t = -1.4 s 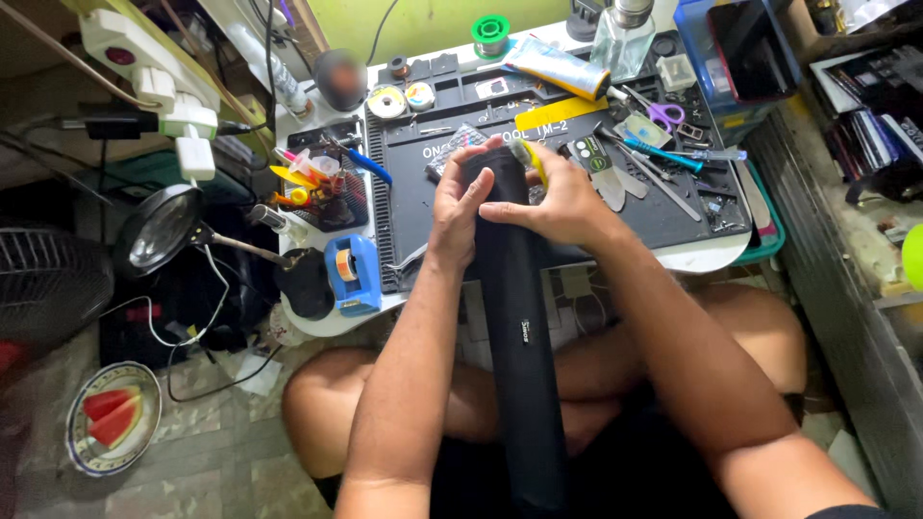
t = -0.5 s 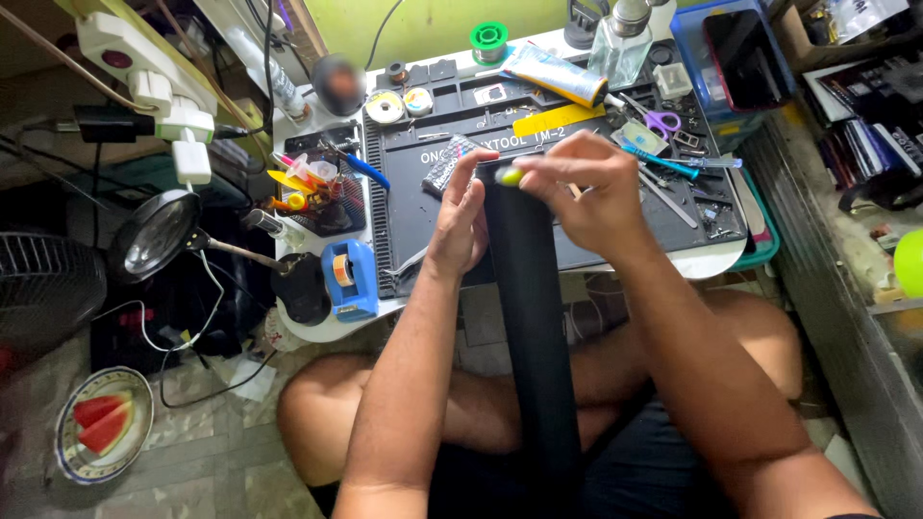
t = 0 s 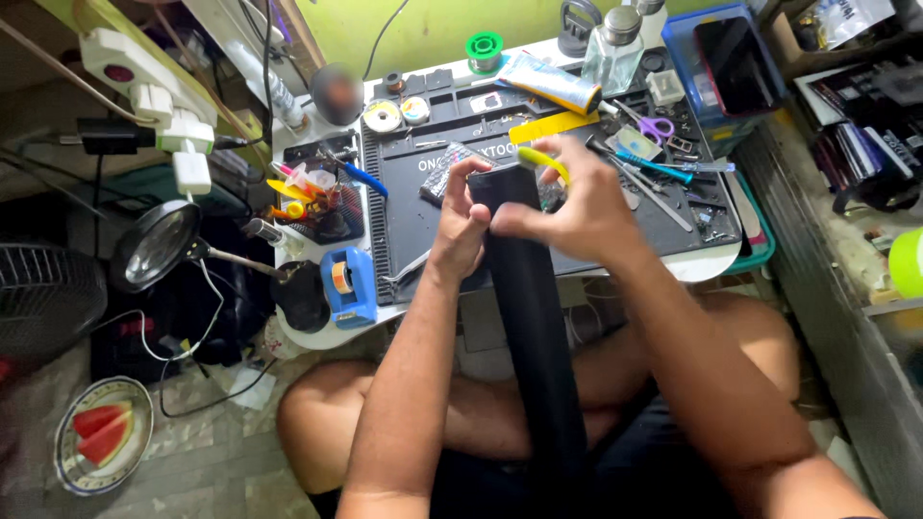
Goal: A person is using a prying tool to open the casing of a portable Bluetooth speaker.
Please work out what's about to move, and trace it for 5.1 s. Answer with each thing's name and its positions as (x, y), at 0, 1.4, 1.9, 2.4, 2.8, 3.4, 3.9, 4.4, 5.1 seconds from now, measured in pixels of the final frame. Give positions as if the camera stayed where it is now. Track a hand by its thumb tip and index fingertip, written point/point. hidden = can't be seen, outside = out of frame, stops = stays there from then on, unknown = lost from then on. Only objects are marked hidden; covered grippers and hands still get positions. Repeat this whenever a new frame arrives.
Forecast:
yellow toothbrush: (545, 161) (529, 174) (560, 134) (551, 152) (521, 212) (526, 163) (547, 168) (538, 160) (545, 206)
left hand: (473, 195)/(486, 159) (499, 214)/(475, 166) (466, 179)/(489, 168) (492, 199)/(496, 158) (481, 189)/(493, 159) (486, 185)/(492, 149) (453, 210)/(485, 144) (484, 188)/(485, 147) (485, 192)/(487, 171)
right hand: (495, 219)/(536, 153) (496, 189)/(496, 162) (518, 129)/(518, 134) (525, 173)/(515, 155) (511, 216)/(505, 196) (539, 158)/(530, 163) (497, 219)/(533, 166) (490, 185)/(513, 183) (554, 178)/(542, 186)

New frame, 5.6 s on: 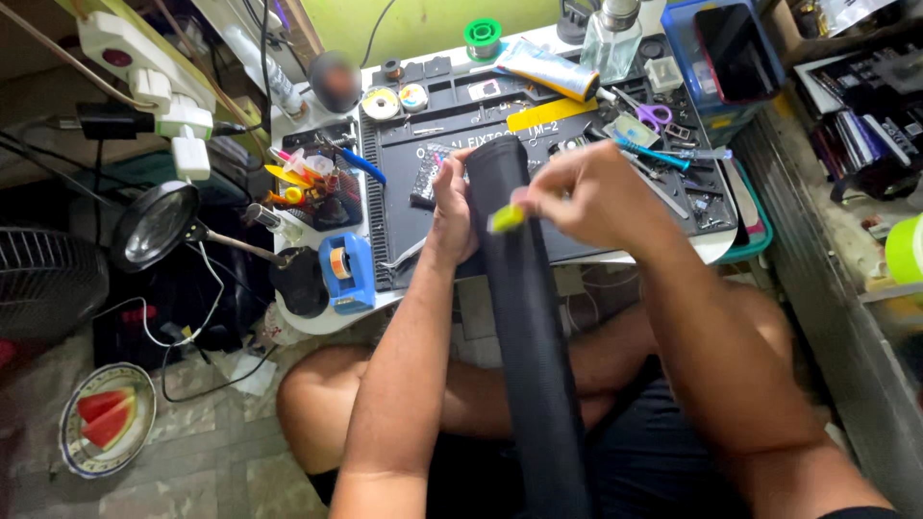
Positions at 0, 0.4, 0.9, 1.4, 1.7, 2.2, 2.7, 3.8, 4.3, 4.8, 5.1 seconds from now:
long black Bluetooth speaker: (531, 332) (530, 328) (529, 331) (546, 301) (669, 238) (658, 93) (527, 210) (489, 220) (490, 227) (500, 222) (514, 250)
yellow toothbrush: (512, 216) (522, 176) (551, 142) (593, 152) (569, 131) (520, 175) (479, 212) (532, 198) (548, 172) (527, 205) (526, 232)
left hand: (441, 158)/(482, 148) (451, 158)/(486, 145) (483, 167)/(475, 140) (480, 124)/(465, 112) (427, 115)/(416, 128) (502, 179)/(483, 179) (466, 127)/(516, 130) (460, 162)/(439, 113) (447, 161)/(479, 157) (493, 183)/(481, 140) (502, 201)/(491, 149)
right hand: (519, 198)/(521, 208) (531, 152)/(541, 165) (565, 149)/(562, 150) (581, 202)/(566, 168) (561, 205)/(547, 148) (670, 131)/(618, 60) (547, 159)/(511, 182) (523, 197)/(521, 176) (552, 175)/(553, 172) (490, 236)/(523, 181) (485, 259)/(516, 221)

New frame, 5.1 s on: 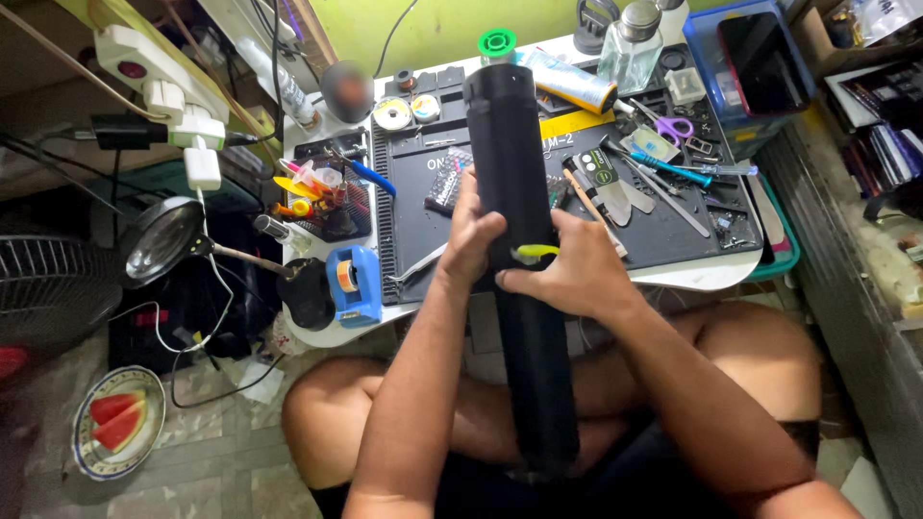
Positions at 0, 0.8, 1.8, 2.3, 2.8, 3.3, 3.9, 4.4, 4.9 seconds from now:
long black Bluetooth speaker: (524, 271) (524, 332) (513, 336) (511, 336) (512, 338) (519, 341) stops
yellow toothbrush: (537, 252) (529, 273) (530, 187) (510, 204) (519, 173) (528, 169) (550, 147) (546, 203) (546, 181)
left hand: (511, 221)/(502, 165) (487, 191)/(475, 157) (477, 174)/(479, 152) (468, 175)/(481, 153) (467, 182)/(474, 159) (473, 184)/(474, 163) (496, 198)/(482, 163) (490, 196)/(483, 154) (497, 197)/(490, 151)
right hand: (493, 280)/(527, 240) (531, 282)/(516, 266) (547, 189)/(537, 184) (529, 195)/(515, 201) (528, 173)/(523, 175) (538, 169)/(535, 169) (556, 150)/(556, 145) (501, 224)/(535, 163) (510, 183)/(524, 159)

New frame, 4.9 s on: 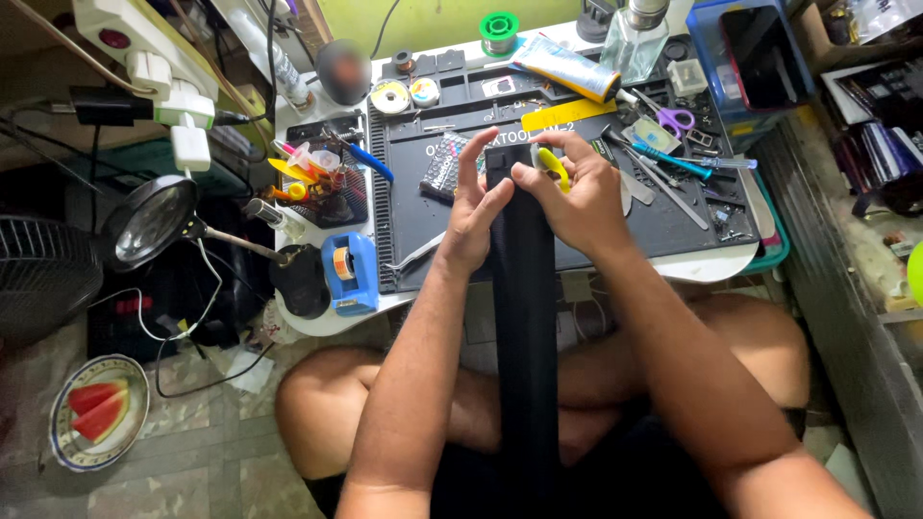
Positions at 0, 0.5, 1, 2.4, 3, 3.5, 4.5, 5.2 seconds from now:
long black Bluetooth speaker: (526, 326) (543, 322) (548, 327) (517, 324) (519, 329) (519, 329) (545, 322) (559, 329)
yellow toothbrush: (554, 167) (581, 146) (539, 190) (565, 185) (591, 177) (602, 165) (574, 172) (572, 184)
left hand: (504, 183)/(497, 135) (521, 215)/(516, 123) (528, 214)/(514, 136) (508, 189)/(501, 143) (504, 183)/(502, 149) (500, 178)/(497, 148) (499, 201)/(500, 135) (517, 188)/(508, 147)
right hand: (518, 169)/(531, 145) (559, 172)/(535, 132) (545, 185)/(549, 182) (526, 215)/(530, 141) (525, 188)/(528, 146) (532, 173)/(531, 149) (531, 192)/(518, 169) (568, 169)/(548, 152)

